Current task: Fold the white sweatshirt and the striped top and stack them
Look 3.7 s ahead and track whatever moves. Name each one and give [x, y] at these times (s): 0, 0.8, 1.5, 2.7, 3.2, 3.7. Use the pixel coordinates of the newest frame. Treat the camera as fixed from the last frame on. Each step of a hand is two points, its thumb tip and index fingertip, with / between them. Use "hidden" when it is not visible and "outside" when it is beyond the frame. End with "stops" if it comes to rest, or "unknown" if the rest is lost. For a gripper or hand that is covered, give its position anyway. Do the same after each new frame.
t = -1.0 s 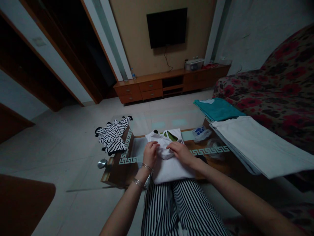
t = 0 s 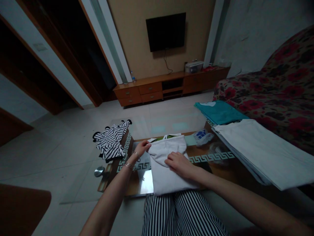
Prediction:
white hooded sweatshirt with green print: [169, 164] [172, 166] [171, 168] [174, 178] [176, 171] [174, 162]
left hand: [151, 145]/[150, 147] [164, 150]/[157, 142] [170, 154]/[168, 148] unknown
right hand: [170, 165]/[170, 164] [175, 144]/[174, 137] [183, 158]/[188, 157] [167, 164]/[165, 162] [185, 149]/[190, 141] unknown

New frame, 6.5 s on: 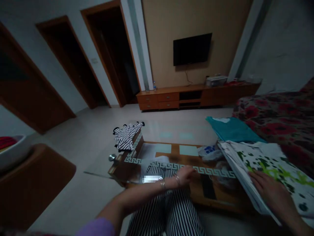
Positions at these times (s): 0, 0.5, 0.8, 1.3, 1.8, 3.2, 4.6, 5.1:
white hooded sweatshirt with green print: [269, 166] [259, 168] stops
black and white striped top: [128, 136] [139, 153] [147, 168] [165, 163] [159, 158] [166, 199] [156, 196] [157, 164]

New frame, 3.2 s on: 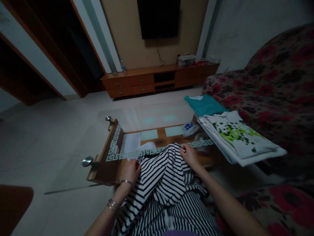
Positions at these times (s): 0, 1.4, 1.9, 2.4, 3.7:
black and white striped top: [159, 180] [153, 182] [145, 153] [136, 78] [153, 153]
right hand: [182, 150]/[181, 150] [209, 161]/[211, 165] [195, 81]/[201, 86] [187, 46]/[189, 46] [192, 176]/[191, 177]

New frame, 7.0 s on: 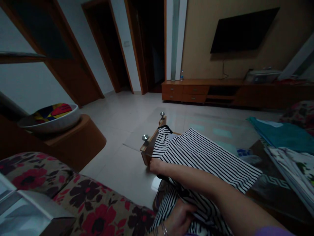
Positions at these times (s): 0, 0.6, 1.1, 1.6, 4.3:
black and white striped top: [201, 161] [190, 163] hidden [282, 179] [203, 133]
left hand: [198, 214]/[197, 193] [164, 139]/[164, 134] [143, 158]/[144, 147] [181, 107]/[176, 112] [174, 139]/[176, 140]
right hand: [147, 176]/[147, 171] [241, 99]/[236, 103] unknown

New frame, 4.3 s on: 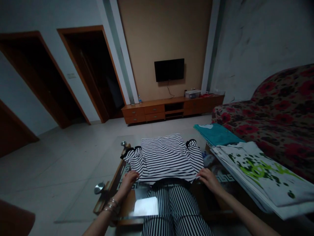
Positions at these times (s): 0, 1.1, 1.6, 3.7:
black and white striped top: [165, 159] [168, 174] [167, 172] [163, 169]
left hand: [138, 179]/[141, 179] [150, 150]/[147, 147] [154, 154]/[153, 148] [204, 190]/[200, 178]
right hand: [199, 178]/[197, 178] [178, 142]/[179, 140] [196, 141]/[192, 139] [208, 146]/[210, 144]

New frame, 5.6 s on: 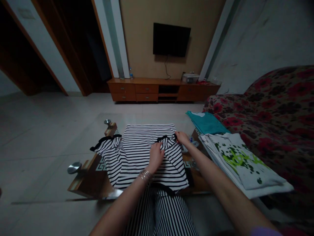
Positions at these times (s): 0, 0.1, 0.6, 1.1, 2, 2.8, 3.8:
left hand: [164, 151]/[163, 145] [161, 144]/[157, 137] [159, 140]/[157, 140] [157, 150]/[157, 147] [166, 147]/[169, 142] [185, 173]/[184, 161] unknown
right hand: [175, 133]/[176, 136] [172, 133]/[174, 134] [174, 131]/[173, 133] [169, 138]/[171, 131] [181, 139]/[177, 135] [181, 134]/[179, 135] [121, 140]/[122, 141]

